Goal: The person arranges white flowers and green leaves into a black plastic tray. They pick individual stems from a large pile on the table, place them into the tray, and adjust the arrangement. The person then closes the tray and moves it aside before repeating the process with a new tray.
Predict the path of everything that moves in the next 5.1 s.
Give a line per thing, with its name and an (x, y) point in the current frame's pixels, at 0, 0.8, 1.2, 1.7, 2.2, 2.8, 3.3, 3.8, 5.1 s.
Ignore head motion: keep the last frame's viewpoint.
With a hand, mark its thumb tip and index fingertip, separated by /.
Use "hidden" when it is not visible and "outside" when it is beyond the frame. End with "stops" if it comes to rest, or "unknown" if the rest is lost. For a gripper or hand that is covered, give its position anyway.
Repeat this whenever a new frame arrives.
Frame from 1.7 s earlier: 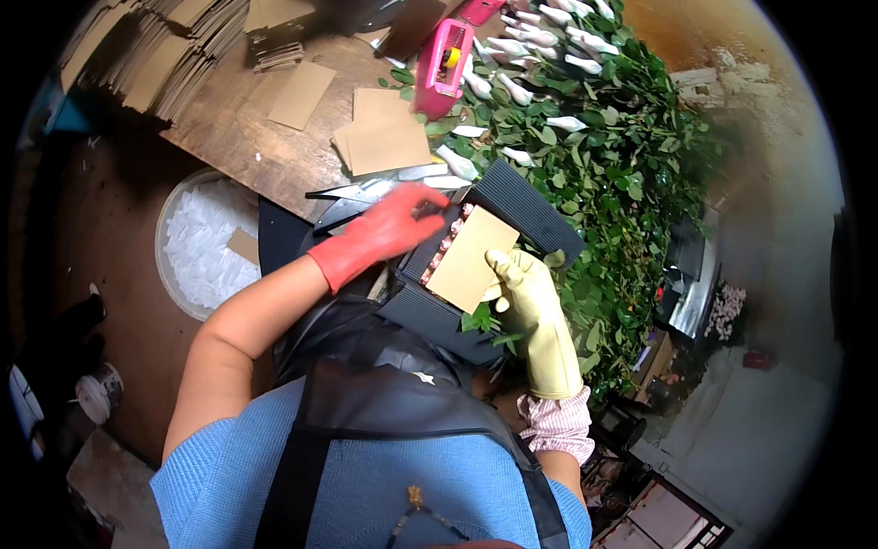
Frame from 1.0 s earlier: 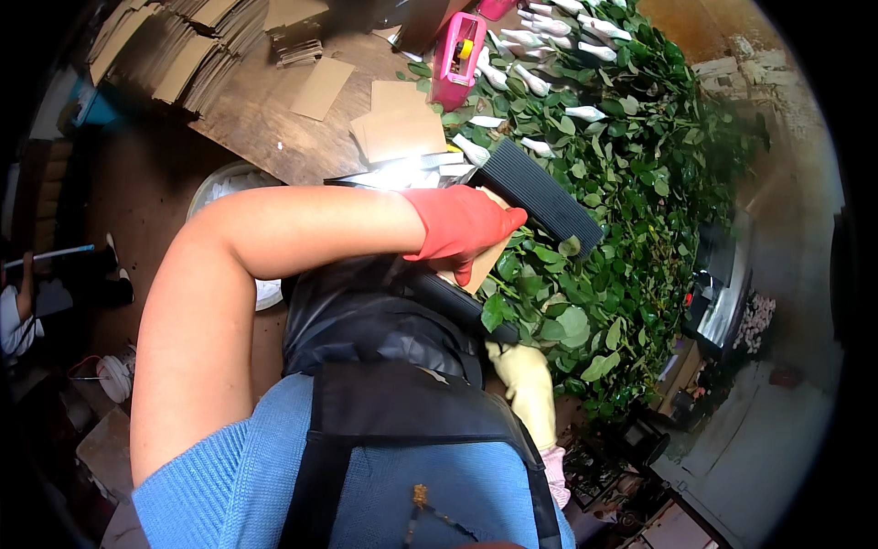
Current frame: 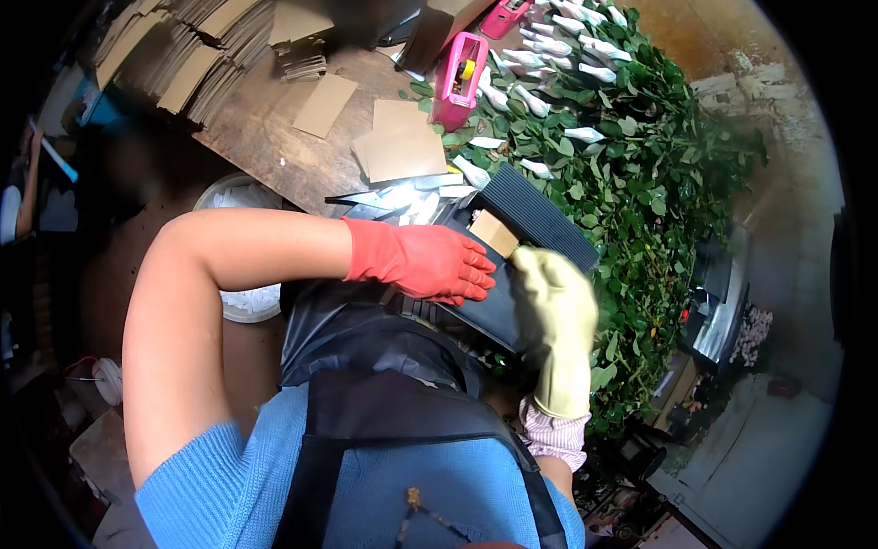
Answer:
rose bunch in black corrugated wrap: (505, 281) (507, 261) (483, 261) (485, 261) (486, 259) (487, 257) (483, 260) (476, 264) (488, 277)
black stapler: (373, 203) (373, 203) (388, 204) (426, 227) (429, 236) (438, 210) (444, 191) hidden (524, 339)
left hand: (458, 304)/(485, 293) (451, 288)/(473, 275) (371, 227)/(373, 179) (390, 250)/(425, 216) (389, 248)/(412, 224) (389, 252)/(391, 247) (438, 168)/(448, 162) (417, 179)/(436, 169) (465, 303)/(516, 280)
right hand: (523, 258)/(519, 262) (499, 299)/(489, 256) (500, 305)/(491, 257) (505, 303)/(495, 256) (508, 304)/(497, 255) (518, 306)/(503, 253) (515, 308)/(502, 253) (499, 288)/(500, 251) (513, 375)/(541, 344)

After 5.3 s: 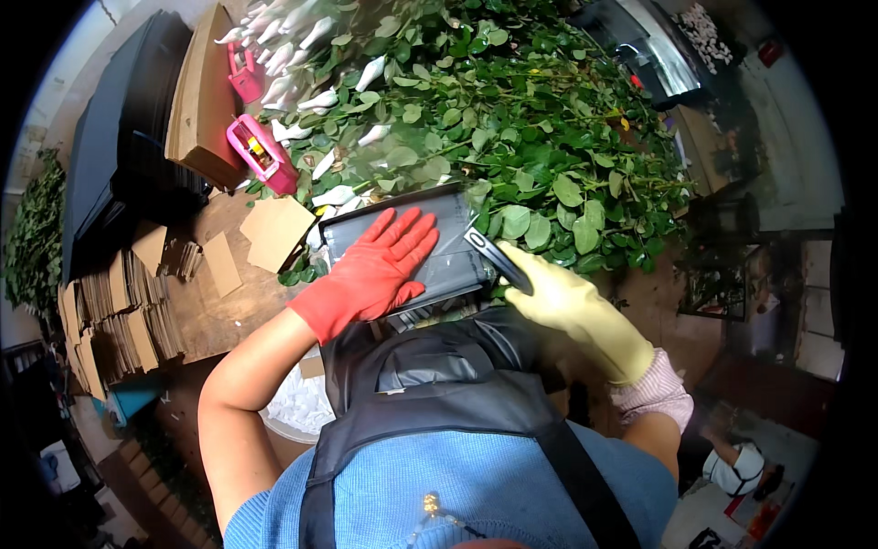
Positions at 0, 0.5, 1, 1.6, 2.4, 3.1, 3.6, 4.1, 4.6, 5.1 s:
black stapler: (497, 259) (529, 230) (280, 301) stops
left hand: (419, 286)/(435, 230) (443, 316)/(424, 229) (300, 310)/(262, 288) (439, 245)/(427, 208) (501, 270)/(512, 234) (279, 144)/(280, 163) (290, 185)/(287, 197) (404, 250)/(381, 270) (303, 260)/(286, 241) (282, 156)/(287, 163)
right hand: (512, 292)/(509, 245) (526, 271)/(534, 222) (489, 255)/(498, 256) (534, 238)/(521, 221) (577, 236)/(545, 216) (508, 235)/(494, 201) (495, 241)/(482, 209) (481, 257)/(461, 226) (419, 222)/(407, 189) (334, 166)/(325, 164)

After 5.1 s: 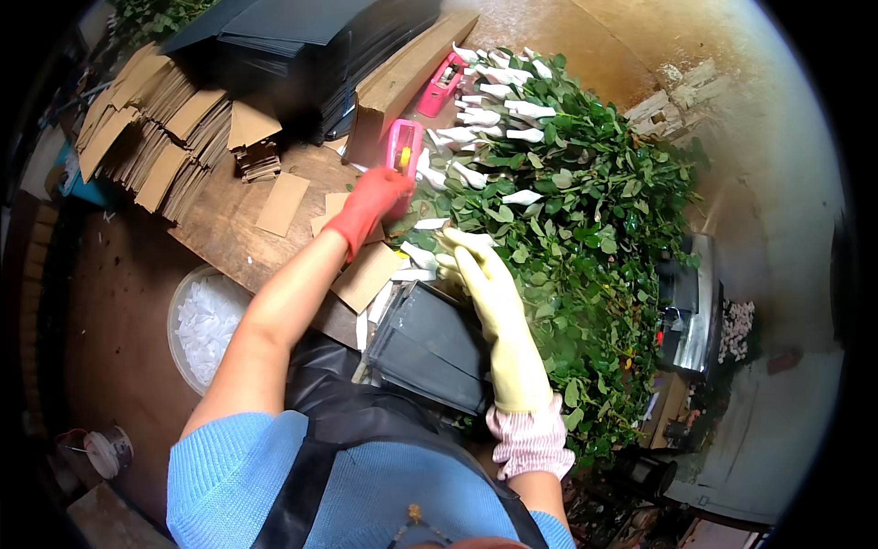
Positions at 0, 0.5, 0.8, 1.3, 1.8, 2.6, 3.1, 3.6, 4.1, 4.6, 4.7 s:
rose bunch in black corrugated wrap: (432, 350) (432, 350) (432, 350) (432, 350) (432, 350) (447, 309) (485, 373) (507, 526) (464, 500) (448, 482) (448, 485)
left hand: (412, 185)/(407, 192) (397, 202)/(402, 213) (418, 207)/(422, 214) (519, 318)/(534, 295) (454, 292)/(467, 275) (339, 310)/(345, 310) (421, 313)/(470, 312) outside/(592, 538) (482, 506)/(486, 492) (441, 496)/(474, 482) (439, 499)/(473, 485)
right hand: (460, 249)/(449, 236) (397, 283)/(400, 283) (412, 280)/(403, 273) (481, 426)/(463, 417) (460, 414)/(448, 406) (350, 353)/(387, 348) (512, 469)/(473, 448) (552, 532)/(537, 489) (504, 513)/(490, 491) (479, 488)/(465, 472) (480, 492)/(465, 477)

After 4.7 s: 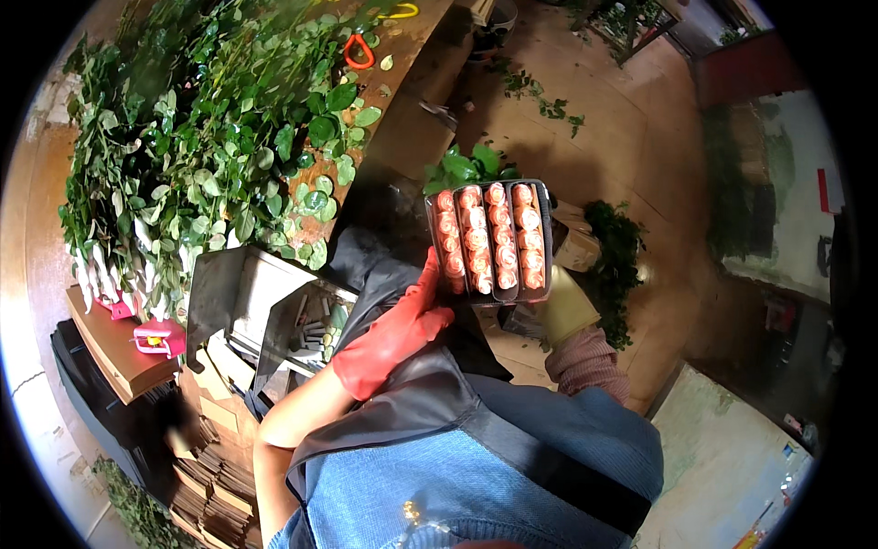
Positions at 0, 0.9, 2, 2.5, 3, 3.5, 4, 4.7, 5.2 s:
rose bunch in black corrugated wrap: (490, 239) (579, 165) hidden hidden hidden hidden hidden hidden hidden
black corrugated sheet: hidden hidden (120, 493) (111, 472) (108, 478) hidden (67, 337) (182, 428) (221, 372)
left hand: (442, 316)/(446, 249) (333, 332)/(334, 312) (163, 456)/(152, 459) (147, 492)/(151, 493) (136, 483)/(133, 483) (54, 446)/(57, 460) (154, 371)/(104, 371) (267, 375)/(294, 398) (311, 312)/(266, 287)
right hand: (499, 203)/(485, 211) (599, 176)/(592, 182) (305, 331)/(271, 324) (317, 333)/(284, 319) (296, 342)/(269, 328) (148, 412)/(76, 368) unknown

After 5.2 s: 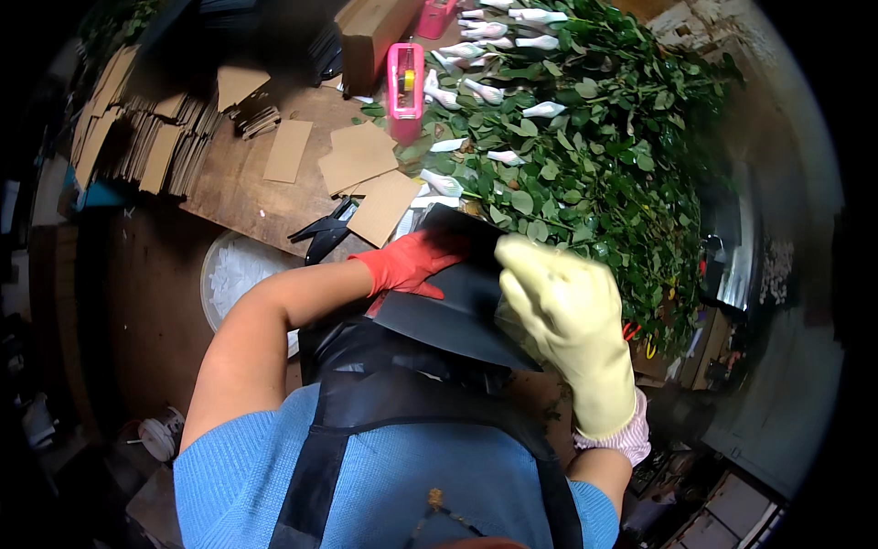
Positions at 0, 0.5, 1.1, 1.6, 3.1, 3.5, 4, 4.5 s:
black corrugated sheet: (460, 291) (465, 282) (490, 260) (493, 269) (457, 274) (454, 274) (440, 282) (450, 270)
brown cardboard square: (383, 207) (383, 207) (387, 199) (444, 277) (434, 260) (431, 273) (422, 286) (432, 268)
leafy rose stem with white sleeve: hidden hidden hidden hidden hidden hidden (590, 86) (590, 179)
left hand: (439, 297)/(467, 251) (443, 296)/(469, 251) (450, 280)/(472, 253) (453, 278)/(473, 257) (404, 287)/(432, 265) (404, 293)/(432, 267) (398, 296)/(420, 275) (402, 290)/(429, 264)
right hand: (506, 282)/(510, 236) (459, 313)/(452, 242) (390, 204)/(380, 176) (465, 289)/(469, 291) (559, 291)/(560, 292) (598, 172)/(600, 175) (640, 74)/(639, 75) (589, 178)/(588, 172)

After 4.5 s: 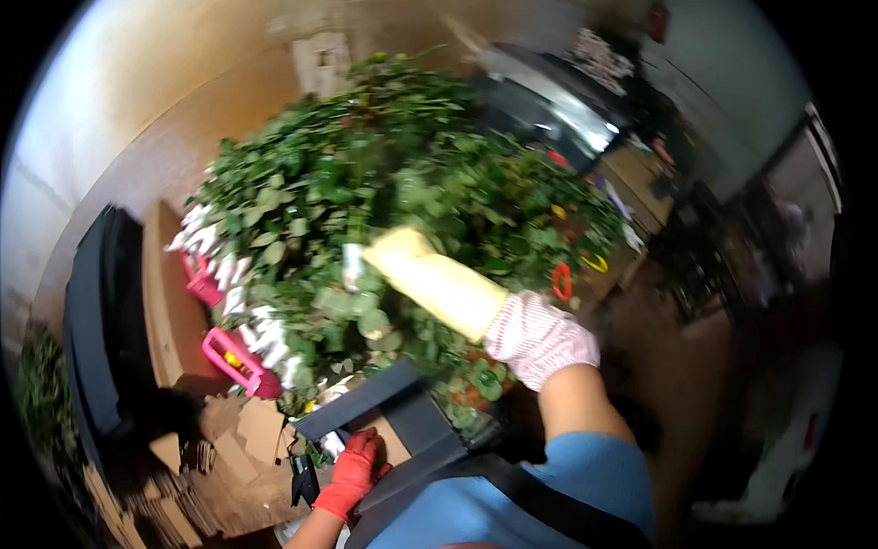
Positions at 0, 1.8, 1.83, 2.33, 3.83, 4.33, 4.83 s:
leafy rose stem with white sleeve: (391, 261) (442, 428) (442, 428) (442, 428) hidden hidden hidden
leafy rose stem with white sleeve: hidden (331, 259) (334, 265) (446, 398) (451, 414) hidden hidden
leafy rose stem with white sleeve: hidden hidden hidden hidden (355, 363) (436, 407) (436, 407)
left hand: (389, 469)/(381, 439) (399, 463)/(398, 445) (398, 464)/(398, 447) (397, 462)/(369, 419) (390, 443)/(378, 422) (389, 445)/(372, 420) (378, 436)/(371, 421)
right hand: (385, 266)/(382, 261) (411, 213)/(401, 209) (421, 211)/(408, 209) (503, 352)/(498, 351) (488, 283)/(462, 279) (503, 333)/(485, 325) (478, 295)/(454, 276)

